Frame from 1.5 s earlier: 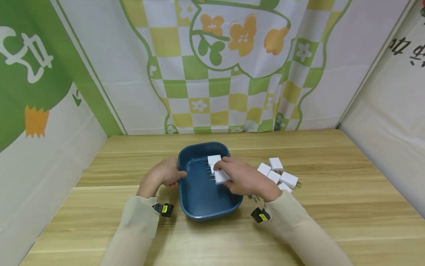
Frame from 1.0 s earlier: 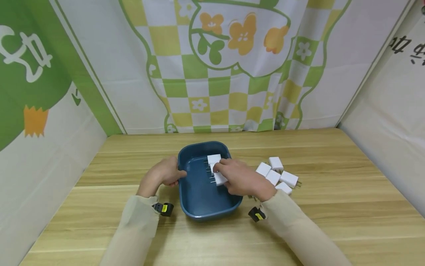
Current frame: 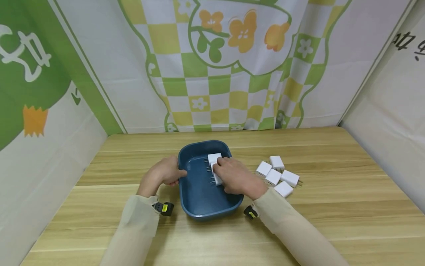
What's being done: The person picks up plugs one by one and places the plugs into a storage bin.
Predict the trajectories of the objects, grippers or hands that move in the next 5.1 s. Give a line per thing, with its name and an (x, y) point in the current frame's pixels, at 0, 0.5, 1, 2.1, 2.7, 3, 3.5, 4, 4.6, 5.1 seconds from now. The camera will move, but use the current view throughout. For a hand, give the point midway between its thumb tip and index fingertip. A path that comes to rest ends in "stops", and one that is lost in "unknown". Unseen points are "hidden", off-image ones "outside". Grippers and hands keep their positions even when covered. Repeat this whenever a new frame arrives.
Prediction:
white plug: (256, 188) (256, 188) (256, 188) (256, 188) (256, 188) (256, 188) (256, 188) (257, 190) (257, 190) (251, 171)
right hand: (215, 177) (215, 177) (215, 176) (210, 172) (220, 163) (229, 158) (239, 167) (247, 184) (248, 184) (247, 173)

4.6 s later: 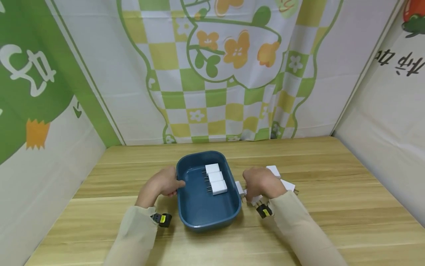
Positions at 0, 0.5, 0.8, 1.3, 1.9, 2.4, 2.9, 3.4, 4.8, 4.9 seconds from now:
white plug: (254, 197) (247, 179) (237, 168) (213, 165) (193, 166) (190, 171) (188, 172) (189, 175) stops
right hand: (245, 192) (244, 181) (231, 170) (204, 164) (188, 163) (187, 170) stops

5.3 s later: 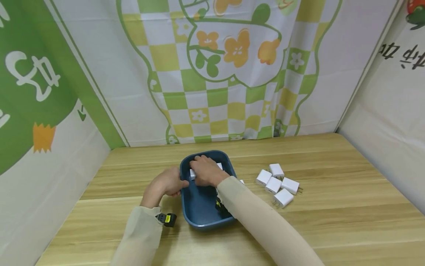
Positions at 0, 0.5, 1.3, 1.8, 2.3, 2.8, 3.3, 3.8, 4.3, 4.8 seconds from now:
right hand: (189, 172) (187, 169) (188, 157) (199, 162) (220, 160) (228, 164) (231, 170) (234, 181) (232, 182) (236, 183)

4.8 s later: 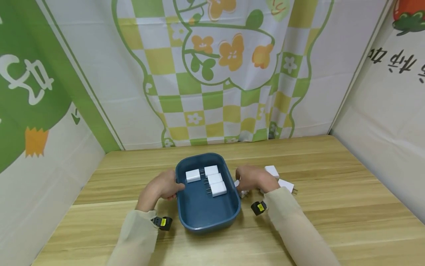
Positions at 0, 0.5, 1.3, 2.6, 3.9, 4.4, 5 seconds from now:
dark blue storage bin: (208, 194) (208, 194) (209, 193) (221, 196) stops
white plug: (238, 185) (238, 184) (241, 174) (237, 165) (220, 170) (200, 173) (202, 182)
left hand: (176, 189) (175, 189) (176, 190) (187, 190) stops
right hand: (231, 185) (237, 188) (238, 178) (231, 165) (211, 170) (195, 174) (197, 183)

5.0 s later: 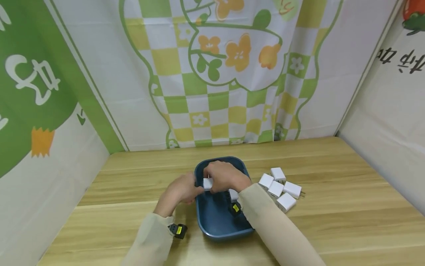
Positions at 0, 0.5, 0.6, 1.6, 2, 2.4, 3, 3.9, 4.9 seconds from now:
right hand: (202, 184) (205, 188) (205, 188) (205, 187) (205, 180) (215, 176) (245, 164) (257, 177) (252, 180)

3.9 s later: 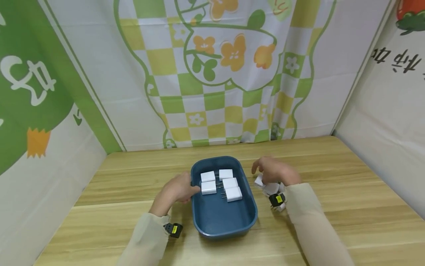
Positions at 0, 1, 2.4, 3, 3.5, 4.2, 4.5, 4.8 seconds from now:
white plug: (260, 181) (254, 179) (254, 165) (240, 166) (227, 173) (217, 182) (215, 184) (212, 186)
right hand: (253, 177) (248, 180) (244, 165) (231, 167) (217, 173) (207, 183) (205, 184) (204, 187)

